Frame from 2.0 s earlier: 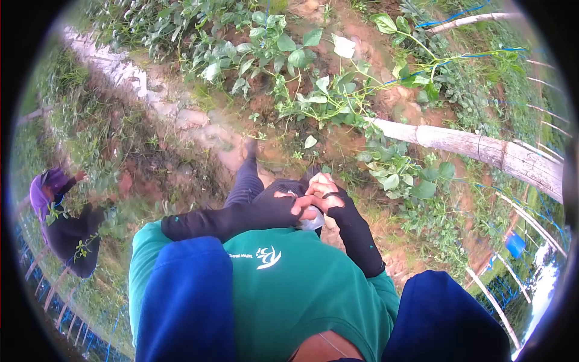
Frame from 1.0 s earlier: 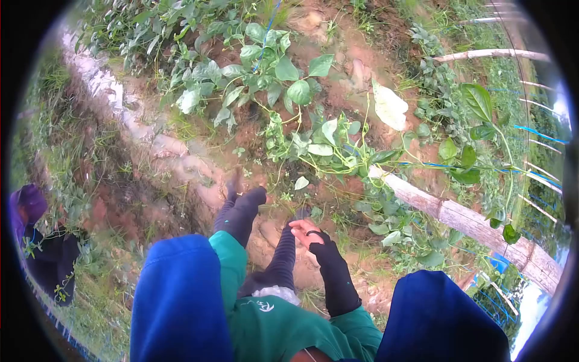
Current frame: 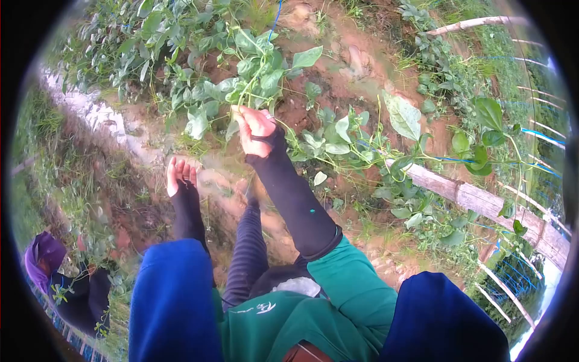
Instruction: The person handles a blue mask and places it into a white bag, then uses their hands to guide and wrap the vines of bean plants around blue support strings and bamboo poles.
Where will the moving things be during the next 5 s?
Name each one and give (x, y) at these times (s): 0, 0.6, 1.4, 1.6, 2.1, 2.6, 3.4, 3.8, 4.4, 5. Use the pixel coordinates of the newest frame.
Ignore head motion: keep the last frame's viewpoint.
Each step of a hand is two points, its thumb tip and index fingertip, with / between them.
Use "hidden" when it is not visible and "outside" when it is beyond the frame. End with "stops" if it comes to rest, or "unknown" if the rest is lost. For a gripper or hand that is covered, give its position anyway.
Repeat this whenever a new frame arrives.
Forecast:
leafy green bean vine bunch: (255, 86) (250, 86) (249, 102) (252, 103) (267, 107) (257, 109) (254, 111) (256, 112) (252, 102) (257, 103)
left hand: (172, 166)/(177, 155) (230, 101)/(241, 100) (224, 122)/(235, 119) (227, 125)/(235, 119) (302, 141)/(304, 139) (264, 115)/(266, 116) (240, 149)/(244, 148) (246, 156)/(251, 152) (237, 168)/(235, 151) (195, 168)/(198, 159)
right hand: (239, 120)/(235, 111) (301, 133)/(307, 122) (306, 119)/(301, 119) (302, 127)/(297, 129) (305, 152)/(310, 140) (340, 181)/(337, 173) (317, 171)/(314, 161) (301, 178)/(301, 175) (235, 241)/(237, 237) (278, 155)/(280, 138)

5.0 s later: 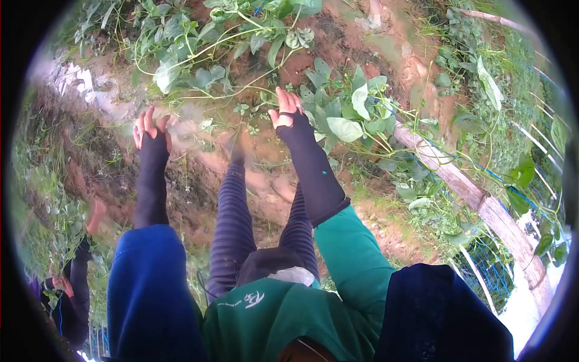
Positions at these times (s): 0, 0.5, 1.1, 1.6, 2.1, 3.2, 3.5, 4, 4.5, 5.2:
leafy green bean vine bunch: (249, 41) (249, 41) (249, 41) (249, 41) (249, 41) (220, 54) (178, 76) (110, 110) hidden outside
left hand: (164, 132)/(168, 120) (331, 157)/(342, 149) (357, 149)/(364, 139) (349, 146)/(349, 140) (360, 164)/(361, 155) (126, 105)/(126, 92) (96, 139)/(103, 126) (39, 180)/(52, 158) unknown
right hand: (275, 113)/(281, 92) (319, 171)/(317, 166) (374, 152)/(370, 143) (357, 151)/(358, 143) (353, 160)/(359, 148) (300, 107)/(292, 105) (255, 164)/(249, 148) (305, 206)/(322, 172) unknown

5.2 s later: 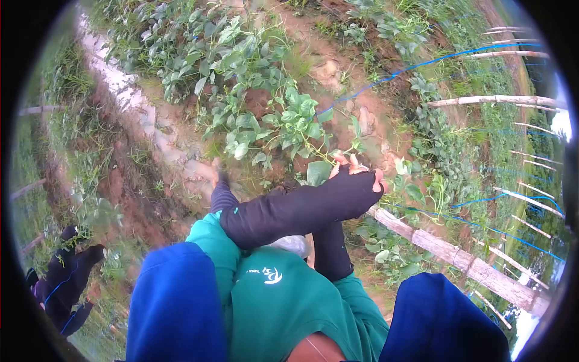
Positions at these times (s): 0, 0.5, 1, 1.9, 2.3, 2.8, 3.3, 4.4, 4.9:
leafy green bean vine bunch: (317, 140) (309, 148) (294, 118) (298, 132) (302, 140) (303, 151) (303, 136) (325, 125) (338, 123)
left hand: (370, 190)/(377, 180) (283, 88)/(286, 76) (299, 138)/(309, 130) (320, 164)/(327, 158) (277, 94)/(277, 91) (292, 112)/(287, 107) (285, 140)/(294, 134) (351, 140)/(356, 135) (336, 116)/(342, 111)
right hand: (336, 170)/(335, 162) (352, 205)/(344, 199) (300, 155)/(308, 143) (312, 162)/(312, 156) (315, 177)/(313, 173) (305, 192)/(303, 189) (316, 156)/(316, 153) (329, 132)/(332, 126) (355, 103)/(349, 103)

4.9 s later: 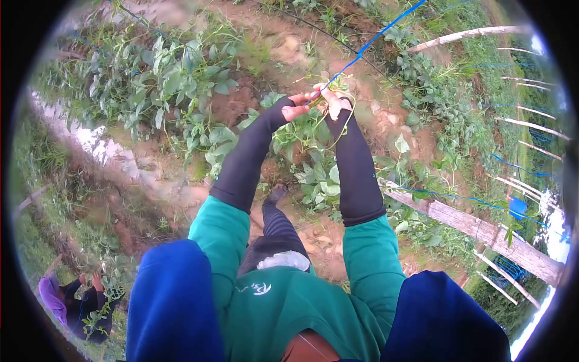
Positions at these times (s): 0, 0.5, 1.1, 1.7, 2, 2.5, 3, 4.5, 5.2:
leafy green bean vine bunch: (312, 113) (303, 103) (272, 88) (251, 133) (253, 139) (260, 143) (304, 162) (316, 174) (270, 153)
left hand: (307, 107)/(312, 98) (302, 112)/(305, 117) (281, 107)/(291, 101) (257, 139)/(266, 138) (268, 144)/(280, 140) (270, 152)/(271, 129) (373, 238)/(392, 234) (370, 252)/(404, 250) (237, 99)/(239, 80)
right hand: (324, 86)/(317, 87) (302, 86)/(294, 84) (260, 40)/(256, 44) (268, 156)/(277, 136) (246, 154)/(266, 123) (277, 157)/(277, 145) (305, 160)/(304, 154) (292, 133)/(274, 138) (295, 132)/(273, 155)

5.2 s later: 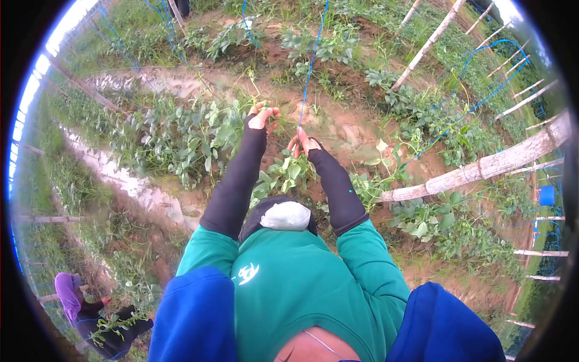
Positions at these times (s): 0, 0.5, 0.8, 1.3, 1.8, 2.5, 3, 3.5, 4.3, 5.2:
leafy green bean vine bunch: (288, 140) (285, 143) (287, 149) (290, 151) (295, 145) (302, 115) (302, 119) (302, 132) (297, 111) (311, 100)
left hand: (269, 110)/(269, 104) (213, 101)/(210, 98) (279, 138)/(276, 127) (297, 122)/(290, 124) (302, 126)/(295, 124) (301, 122)/(302, 115) (312, 132)/(312, 116) (321, 142)/(329, 138) (297, 108)/(289, 99) (331, 115)/(330, 107)
right hand: (298, 127)/(291, 149) (302, 127)/(291, 150) (300, 129)/(290, 150) (295, 136)/(294, 141) (298, 133)/(296, 139) (305, 123)/(314, 110) (318, 122)/(323, 112) (319, 108)/(319, 99) (304, 117)/(298, 110) (338, 107)/(340, 98)

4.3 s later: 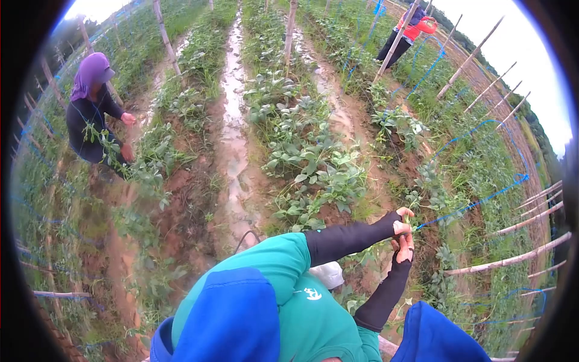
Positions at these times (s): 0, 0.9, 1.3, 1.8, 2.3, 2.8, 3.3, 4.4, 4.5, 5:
leafy green bean vine bunch: (405, 228) (417, 231) (419, 222) (410, 223) (409, 221) (411, 222) (412, 217) (410, 226) stops
left hand: (410, 228)/(410, 217) (422, 252)/(425, 247) (412, 216)/(414, 215) (409, 229)/(410, 213) (404, 231)/(406, 213) (407, 233)/(411, 216) (420, 235)/(420, 233) (420, 214)/(420, 213) (421, 216)/(421, 212) (420, 220)/(424, 204)
right hand: (402, 235)/(403, 227) (423, 251)/(428, 247) (431, 229)/(432, 226) (415, 223)/(423, 213) (423, 230)/(418, 219) (416, 232)/(419, 226) (414, 241)/(418, 236) (418, 227)/(416, 221) (419, 226)/(418, 219) (418, 229)/(415, 224)

